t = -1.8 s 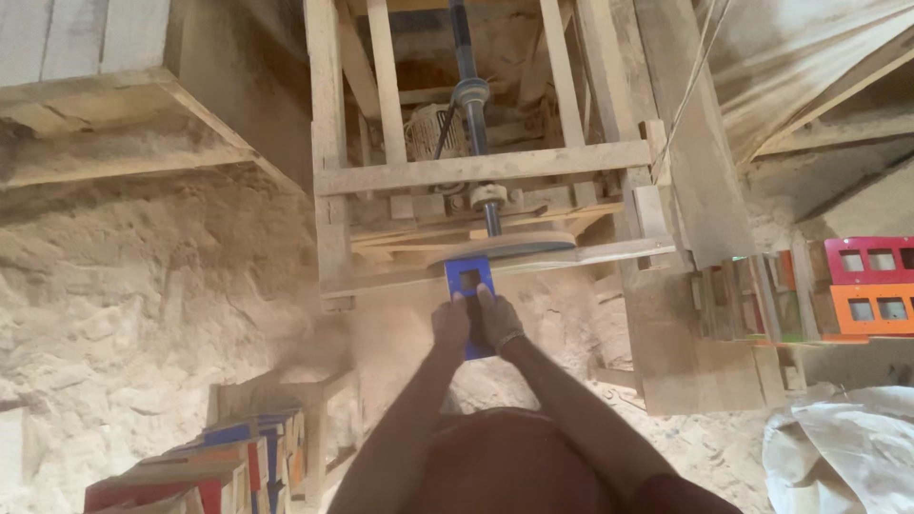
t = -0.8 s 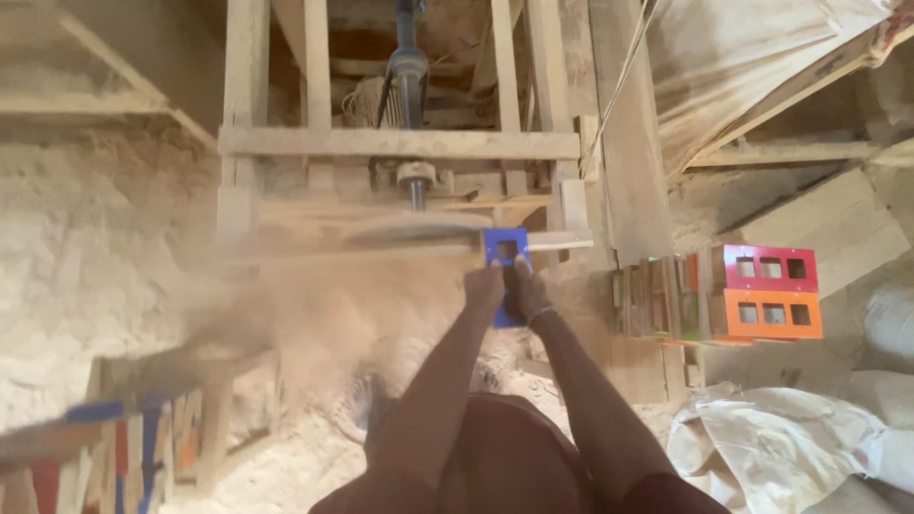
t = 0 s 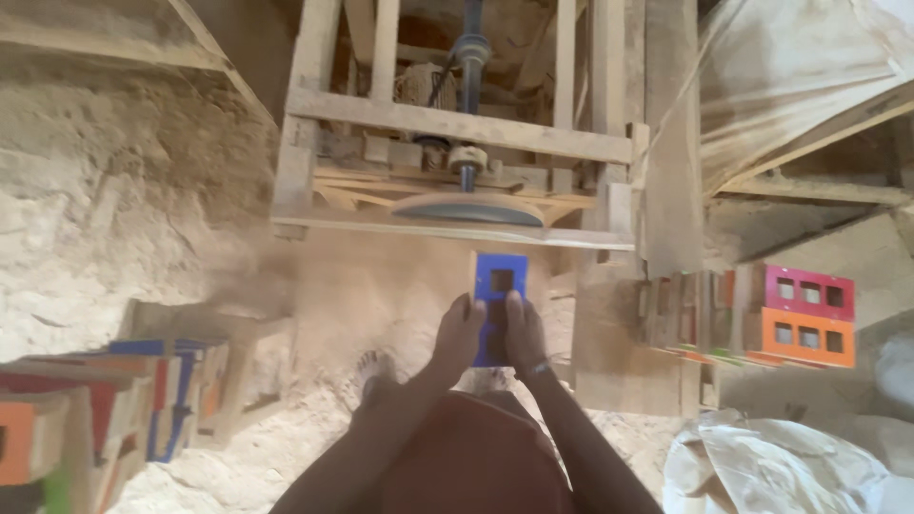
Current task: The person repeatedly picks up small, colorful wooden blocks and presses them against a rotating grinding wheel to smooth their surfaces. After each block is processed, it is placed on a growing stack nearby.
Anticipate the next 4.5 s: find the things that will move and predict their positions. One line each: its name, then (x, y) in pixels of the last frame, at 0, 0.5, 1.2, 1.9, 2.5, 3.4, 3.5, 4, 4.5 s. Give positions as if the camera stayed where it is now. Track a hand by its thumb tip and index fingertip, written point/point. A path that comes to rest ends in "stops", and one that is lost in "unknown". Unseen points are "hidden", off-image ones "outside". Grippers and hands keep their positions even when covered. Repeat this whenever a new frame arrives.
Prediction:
blue wooden block with three square holes: (498, 307) (441, 261) (542, 268) (456, 266) (451, 223) (676, 281) (711, 313) (876, 315) (831, 300)
left hand: (482, 300)/(485, 299) (429, 251)/(429, 267) (528, 258)/(519, 267) (433, 274)/(440, 267) (438, 222)/(444, 226) (623, 286)/(630, 291) (645, 317)/(653, 313) (458, 367)/(461, 356) (444, 388)/(435, 369)
right hand: (518, 293)/(497, 298) (452, 246)/(446, 268) (536, 273)/(549, 263) (501, 287)/(507, 280) (490, 225)/(483, 225) (750, 327)/(697, 295) (777, 371)/(728, 332) (827, 364)/(841, 352) (822, 367)/(821, 340)

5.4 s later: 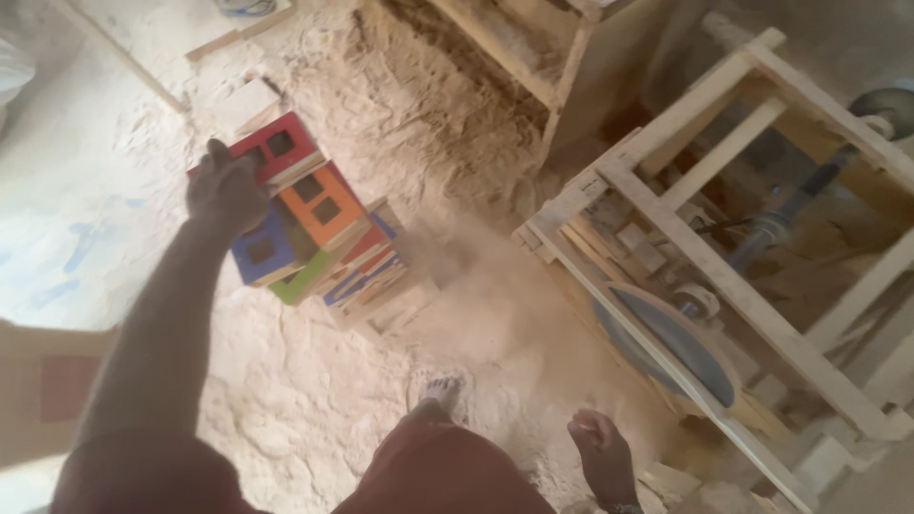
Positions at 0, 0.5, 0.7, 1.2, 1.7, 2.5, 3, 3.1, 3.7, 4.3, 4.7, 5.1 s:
red wooden block with three square holes: (257, 156) (557, 368) (645, 464) (653, 418) (611, 313) (673, 373) (704, 474) (718, 481) (634, 342) (699, 414) (719, 502) (640, 432)
left hand: (276, 185)/(256, 166) (553, 366)/(565, 370) (631, 465)/(646, 478) (631, 400)/(633, 402) (593, 306)/(593, 308) (653, 367)/(650, 360) (684, 437)/(691, 437) (674, 454)/(679, 455) (613, 333)/(614, 337) (685, 410)/(682, 402) (649, 467)/(624, 444) (640, 424)/(644, 413)
right hand: (574, 428)/(582, 418) (590, 492)/(643, 442) outside/(671, 481) (698, 476)/(675, 449) (651, 349)/(619, 356) (728, 413)/(682, 414) outside/(758, 506) outside (680, 376)/(649, 380) (755, 454)/(717, 454) (740, 511)/outside (672, 434)/(642, 424)

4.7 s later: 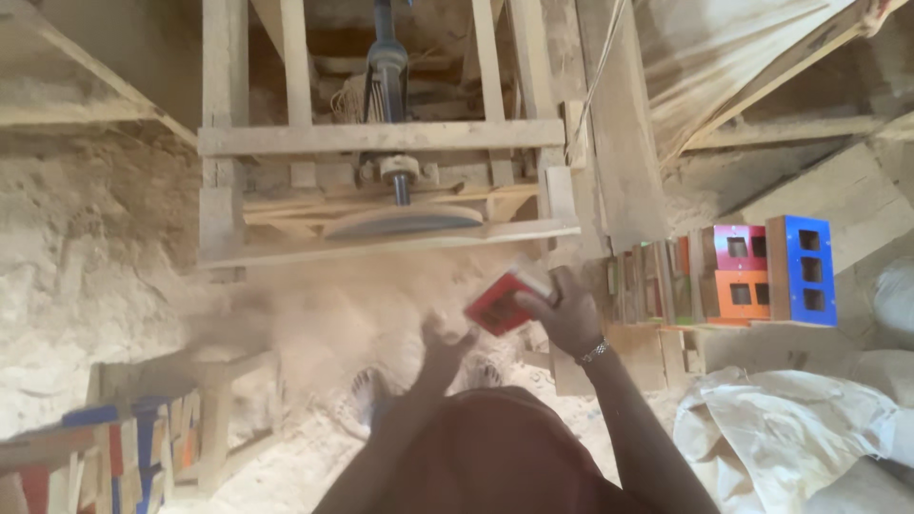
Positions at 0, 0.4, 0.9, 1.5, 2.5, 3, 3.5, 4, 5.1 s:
red wooden block with three square holes: (508, 301) (434, 315) (393, 283) (471, 275) (382, 271) (379, 252) (454, 245) (520, 288) (406, 283)
left hand: (475, 318)/(457, 318) (425, 313)/(429, 296) (379, 274)/(389, 284) (455, 262)/(456, 274) (352, 284)/(356, 273) (359, 262)/(351, 251) (438, 254)/(429, 245) (476, 312)/(473, 298) (391, 275)/(402, 284)
right hand: (520, 293)/(551, 290) (445, 296)/(434, 305) (401, 265)/(404, 289) (473, 274)/(483, 262) (430, 269)/(410, 291) (427, 238)/(417, 262) (505, 235)/(492, 261) (576, 281)/(564, 277) (418, 265)/(404, 287)

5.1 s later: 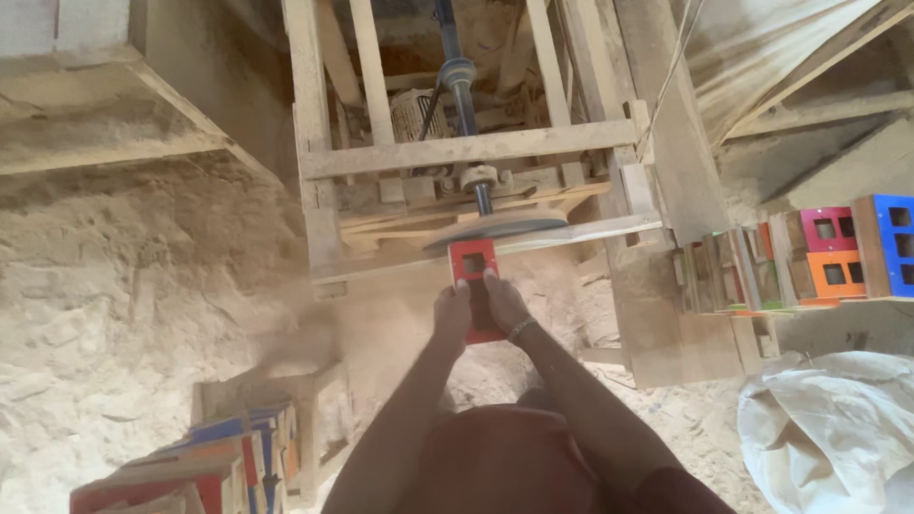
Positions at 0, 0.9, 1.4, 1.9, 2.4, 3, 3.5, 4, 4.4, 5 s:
red wooden block with three square holes: (477, 290) (530, 288) (566, 278) (529, 315) (481, 251) (518, 245) (662, 277) (764, 352) (827, 264) (817, 241)
left hand: (462, 283)/(471, 291) (519, 272)/(519, 284) (564, 265)/(560, 274) (540, 323)/(540, 310) (457, 259)/(464, 250) (508, 247)/(512, 248) (636, 281)/(660, 281) (715, 316)/(739, 328) (545, 334)/(541, 335) (486, 399)/(484, 394)
right hand: (490, 271)/(474, 294) (529, 296)/(541, 265) (565, 289)/(576, 254) (558, 340)/(577, 310) (522, 243)/(503, 243) (558, 237)/(549, 235) (715, 287)/(687, 271) outside/(845, 343) (864, 334)/(872, 311) (845, 303)/(849, 261)

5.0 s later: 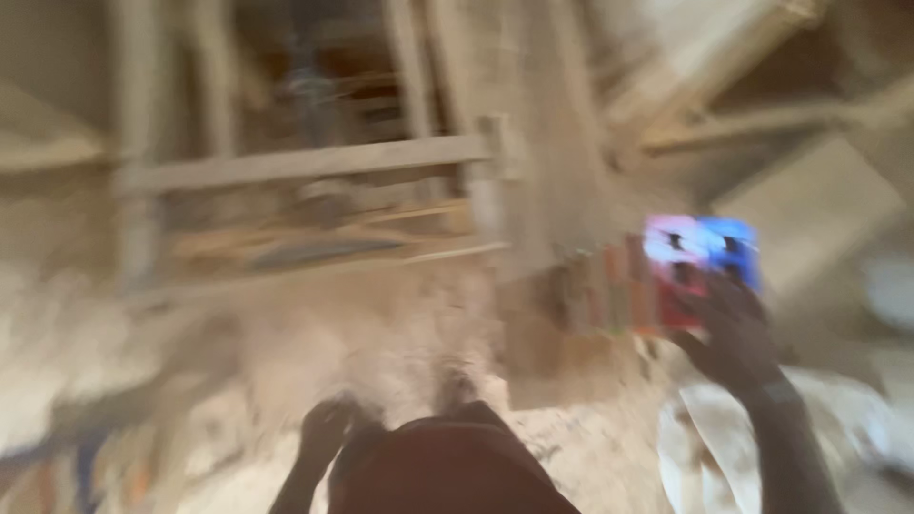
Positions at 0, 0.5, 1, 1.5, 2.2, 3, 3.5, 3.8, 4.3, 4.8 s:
red wooden block with three square holes: (677, 270) (683, 275) (689, 281) (695, 287) stops
orange wooden block with three square holes: outside outside outside (309, 372) (309, 270) (381, 265) (446, 260) (389, 298) (323, 269) (384, 265)
left hand: (350, 402)/(352, 398) outside outside (289, 425)/(264, 404) (280, 283)/(291, 285) (354, 271)/(359, 269) (424, 276)/(429, 280) (357, 313)/(362, 312) (294, 275)/(306, 278) (359, 273)/(362, 268)
right hand: (676, 335)/(679, 292) (401, 392)/(405, 369) (282, 441)/(288, 415) (344, 395)/(336, 374) (338, 265)/(330, 290) (425, 252)/(415, 272) (488, 262)/(479, 286) (432, 298)/(424, 318) (356, 258)/(351, 283) (425, 255)/(419, 276)

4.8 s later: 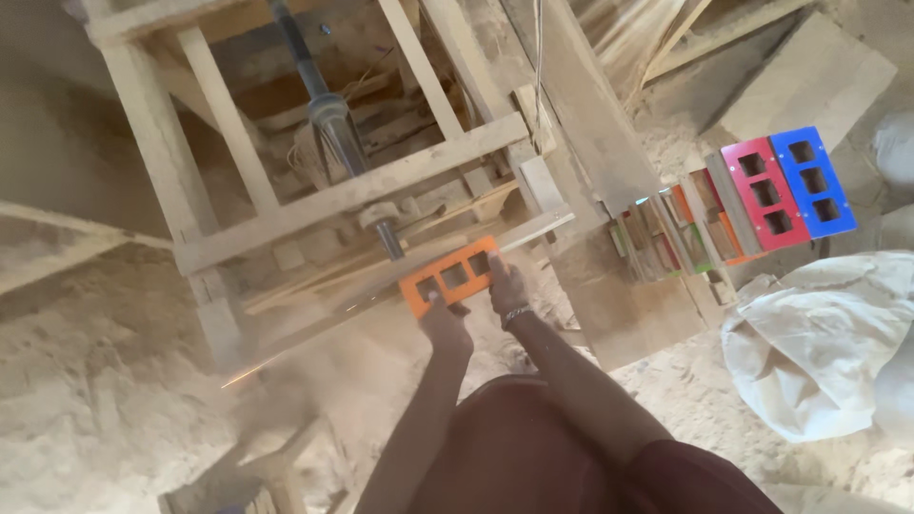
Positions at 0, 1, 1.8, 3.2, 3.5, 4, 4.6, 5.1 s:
orange wooden block with three square holes: (453, 276) (479, 354) (450, 308) (395, 308) (383, 304) (449, 273) (547, 292) (448, 307)
left hand: (435, 291)/(434, 286) (467, 352)/(467, 338) (429, 302)/(439, 305) (381, 323)/(375, 312) (370, 318)/(368, 312) (437, 284)/(426, 276) (519, 306)/(515, 290) (428, 329)/(427, 313)
right hand: (494, 253)/(491, 275) (478, 335)/(479, 343) (450, 313)/(462, 289) (440, 290)/(427, 310) (424, 282)/(423, 309) (490, 247)/(483, 279) (606, 270)/(580, 275) (495, 287)/(480, 296)

